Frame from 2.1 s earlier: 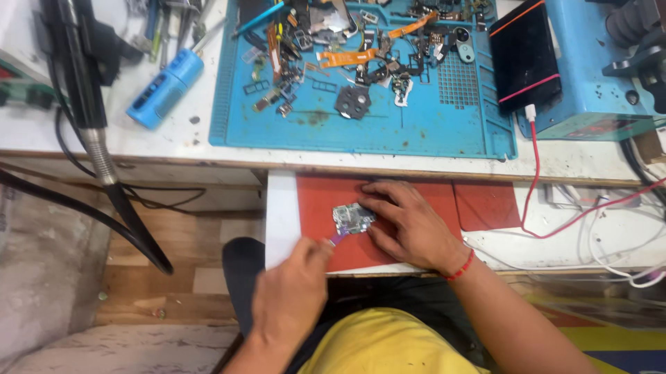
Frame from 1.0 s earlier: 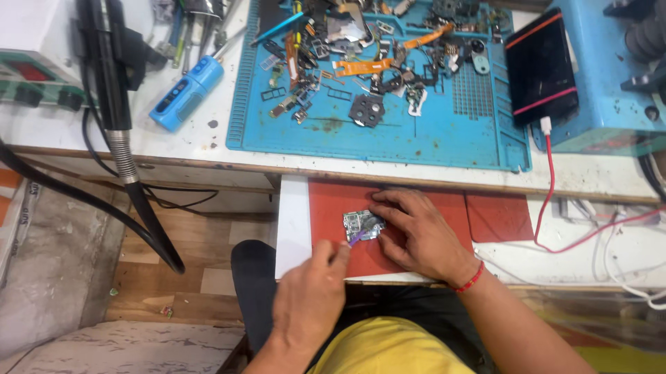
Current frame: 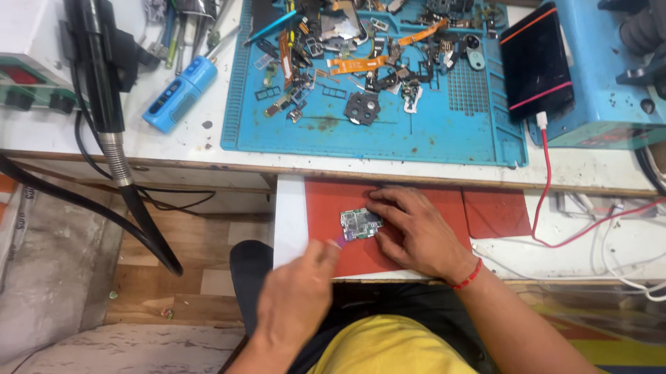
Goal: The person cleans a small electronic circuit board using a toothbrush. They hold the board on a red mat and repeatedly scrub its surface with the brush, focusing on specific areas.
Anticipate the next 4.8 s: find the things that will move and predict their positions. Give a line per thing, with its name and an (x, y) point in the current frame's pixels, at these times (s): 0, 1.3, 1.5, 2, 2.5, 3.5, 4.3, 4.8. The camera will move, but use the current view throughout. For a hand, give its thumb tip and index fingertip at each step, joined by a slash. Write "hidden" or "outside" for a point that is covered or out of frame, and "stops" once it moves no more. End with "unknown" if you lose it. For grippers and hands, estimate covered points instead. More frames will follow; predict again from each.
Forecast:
small green circuit board: (361, 223) (360, 227) (362, 226) (354, 225) (363, 226) (351, 229) (345, 234) (347, 227)
purple toothbrush: (339, 242) (353, 248) (352, 247) (353, 248) (335, 238) (410, 203) (362, 247) (365, 234)
left hand: (324, 262)/(330, 242) (329, 261)/(333, 243) (332, 264)/(338, 244) (334, 263)/(338, 249) (327, 265)/(331, 250) (356, 251)/(338, 220) (349, 249)/(322, 226) (346, 249)/(320, 227)
right hand: (379, 236)/(366, 203) (381, 237)/(369, 205) (379, 239)/(370, 204) (380, 236)/(370, 207) (381, 233)/(374, 208) (431, 239)/(421, 210) (399, 269)/(368, 233) (399, 262)/(369, 228)

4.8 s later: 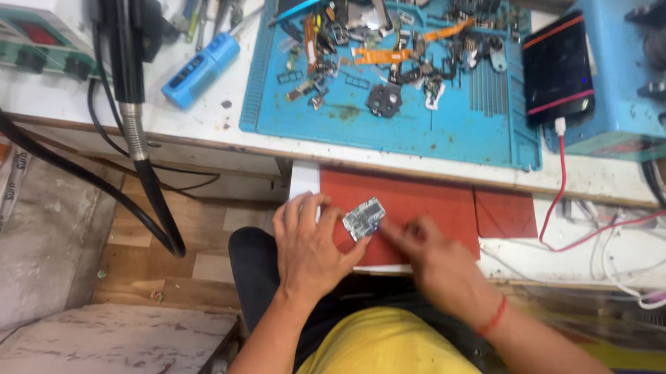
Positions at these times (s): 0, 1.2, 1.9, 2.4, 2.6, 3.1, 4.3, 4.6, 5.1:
purple toothbrush: (379, 228) (371, 223) (374, 240) (374, 231) (373, 237) (386, 216) (394, 215) (370, 235) (373, 223)
left hand: (362, 241)/(337, 217) (364, 237)/(336, 216) (369, 242)/(339, 202) (364, 236)/(340, 211) (364, 237)/(343, 206) (367, 238)/(343, 214) (369, 237)/(349, 207) (367, 235)/(342, 210) (364, 237)/(336, 216)
right hand: (411, 257)/(383, 221) (416, 245)/(386, 211) (405, 255)/(371, 222) (416, 246)/(379, 217) (413, 245)/(379, 214) (420, 255)/(386, 220) (428, 253)/(395, 212) (417, 258)/(377, 220) (404, 249)/(376, 212)

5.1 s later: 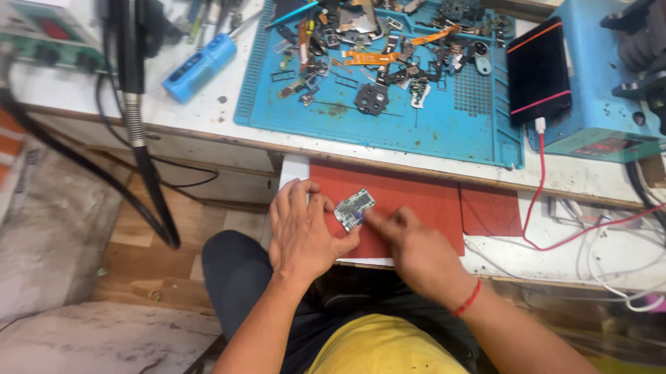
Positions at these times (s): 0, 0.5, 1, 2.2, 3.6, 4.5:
purple toothbrush: (363, 215) (369, 197) (375, 199) (375, 196) (357, 221) (344, 196)
right hand: (391, 240)/(366, 205) (397, 233)/(371, 200) (410, 240)/(382, 201) (408, 240)/(377, 202) (399, 237)/(372, 208) (382, 237)/(355, 204)

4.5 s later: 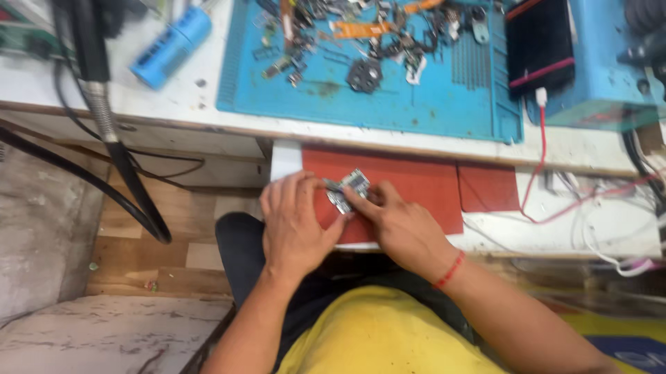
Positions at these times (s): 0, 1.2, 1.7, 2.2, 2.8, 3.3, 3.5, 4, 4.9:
purple toothbrush: (342, 190) (356, 203) (365, 190) (369, 180) (353, 204) (350, 195) (364, 212) (372, 187) (346, 215)
right hand: (385, 231)/(355, 198) (398, 228)/(368, 194) (399, 225)/(367, 188) (400, 222)/(371, 187) (393, 223)/(360, 192) (387, 225)/(355, 193) (398, 231)/(361, 194) (412, 225)/(381, 185) (386, 227)/(355, 197)

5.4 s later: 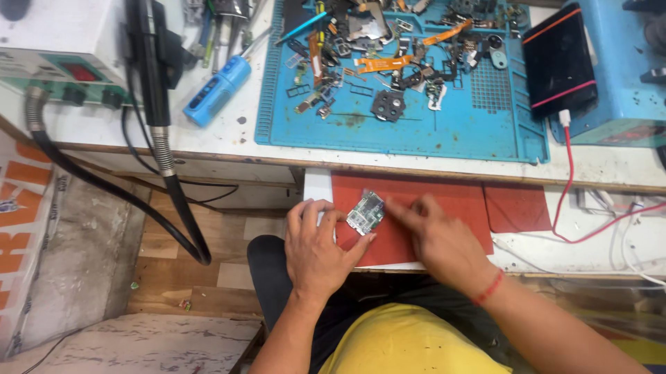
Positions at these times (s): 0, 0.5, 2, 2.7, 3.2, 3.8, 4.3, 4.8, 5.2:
purple toothbrush: (383, 205) (380, 205) (366, 232) (375, 224) (371, 235) (384, 203) (381, 204) (380, 201) (371, 220)
right hand: (416, 243)/(386, 210) (421, 246)/(386, 214) (411, 247)/(377, 217) (408, 241)/(375, 211) (411, 244)/(379, 214) (414, 236)/(388, 202) (412, 242)/(386, 210) (409, 231)/(386, 204) (410, 238)/(378, 209)

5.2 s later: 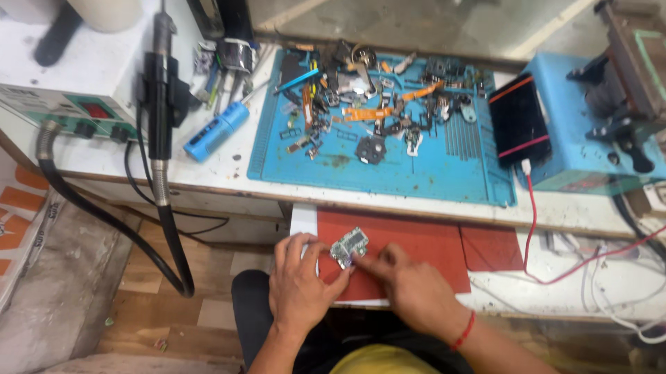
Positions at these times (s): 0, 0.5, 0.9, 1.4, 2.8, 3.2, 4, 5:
purple toothbrush: (352, 259) (359, 250) (348, 266) (351, 265) (356, 266) (362, 254) (363, 246) (365, 230)
right hand: (388, 276)/(358, 248) (394, 278)/(362, 249) (392, 279)/(358, 251) (394, 280)/(360, 253) (394, 284)/(361, 256) (399, 272)/(363, 243) (396, 276)/(364, 244) (399, 262)/(370, 233)

